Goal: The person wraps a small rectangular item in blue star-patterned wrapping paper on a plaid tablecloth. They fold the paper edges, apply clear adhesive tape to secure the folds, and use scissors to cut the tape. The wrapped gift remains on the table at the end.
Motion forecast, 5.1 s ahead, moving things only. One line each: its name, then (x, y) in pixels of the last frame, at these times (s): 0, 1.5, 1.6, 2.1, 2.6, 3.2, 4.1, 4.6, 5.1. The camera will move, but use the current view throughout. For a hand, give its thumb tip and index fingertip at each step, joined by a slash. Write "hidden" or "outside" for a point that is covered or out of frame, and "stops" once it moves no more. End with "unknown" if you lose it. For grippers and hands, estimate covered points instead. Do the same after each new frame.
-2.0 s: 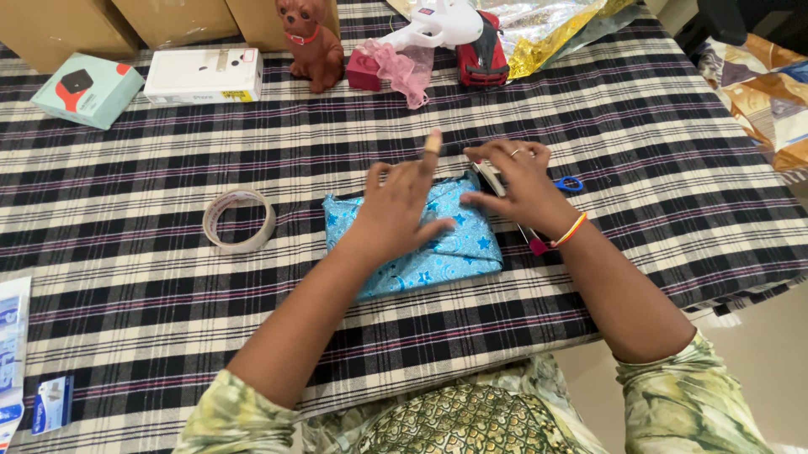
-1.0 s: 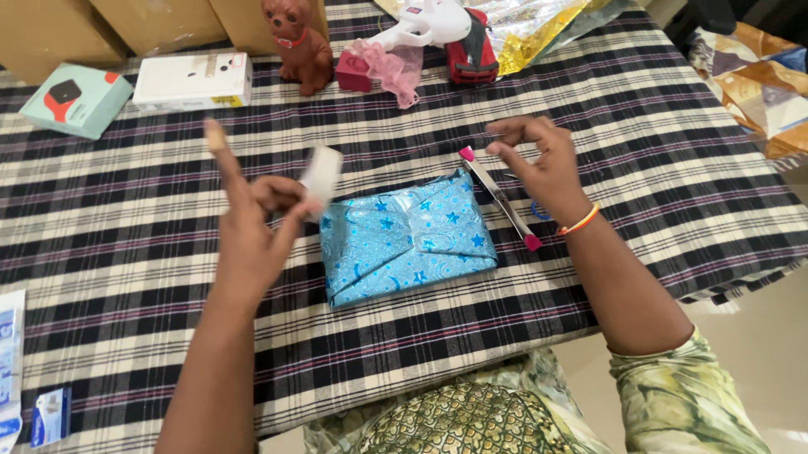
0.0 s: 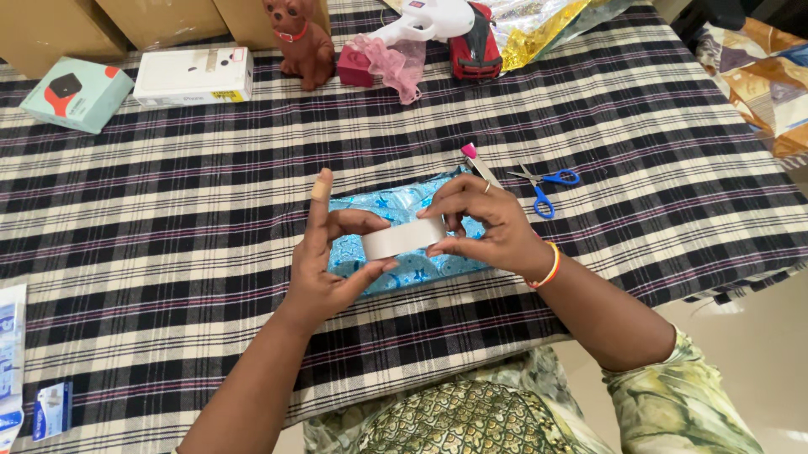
roll of clear adhesive tape: (404, 237) (394, 242) (396, 244) (404, 249) (406, 256) stops
left hand: (394, 263)/(327, 172) (415, 281)/(367, 213) (417, 288)/(367, 217) (418, 287)/(370, 216) (419, 292)/(368, 214) (416, 292)/(366, 209) stops
right hand: (434, 256)/(426, 219) (431, 245)/(420, 212) (431, 227)/(418, 208) (437, 254)/(423, 236) (441, 251)/(435, 260) (441, 251)/(434, 261) (441, 256)/(434, 263) (440, 264)/(436, 264) (443, 257)/(434, 262)

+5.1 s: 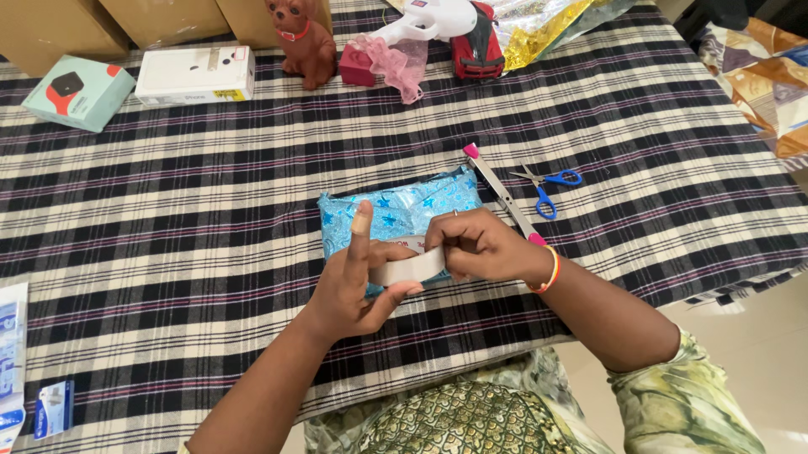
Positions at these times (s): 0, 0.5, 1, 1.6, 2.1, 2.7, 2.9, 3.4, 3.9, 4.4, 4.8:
roll of clear adhesive tape: (407, 260) (406, 260) (405, 260) (405, 260) (407, 261) (404, 259) (385, 240) (381, 242) (389, 249) stops
left hand: (417, 288)/(365, 204) (417, 289)/(367, 205) (418, 286)/(367, 203) (417, 290)/(367, 205) (420, 292)/(369, 206) (419, 283)/(371, 206) (415, 261)/(374, 210) (422, 261)/(409, 228) (424, 276)/(403, 234) stops
right hand: (445, 256)/(436, 261) (444, 267)/(437, 264) (443, 273)/(439, 266) (442, 270)/(438, 266) (439, 260)/(439, 268) (442, 241)/(430, 243) (434, 226)/(424, 215) (424, 238)/(425, 233) (427, 234)/(428, 227) (424, 240)/(423, 234) (426, 243)/(431, 235)

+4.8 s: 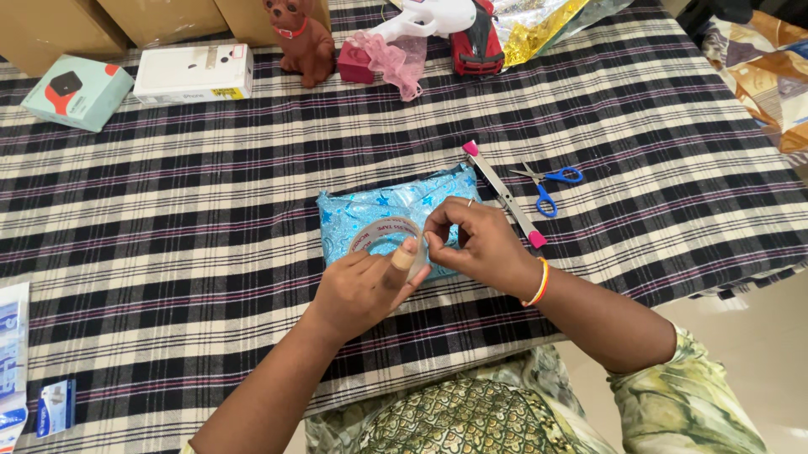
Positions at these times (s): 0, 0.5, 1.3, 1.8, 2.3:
roll of clear adhesive tape: (388, 250) (385, 246) (391, 248) (397, 252) (378, 235)
left hand: (424, 272)/(409, 235) (422, 269)/(397, 225) (426, 273)/(402, 225) (414, 275)/(347, 196) (417, 258)/(391, 217)
right hand: (427, 243)/(432, 234) (434, 236)/(424, 225) (432, 238)/(434, 233) (440, 232)/(438, 238) (424, 230)/(416, 223)

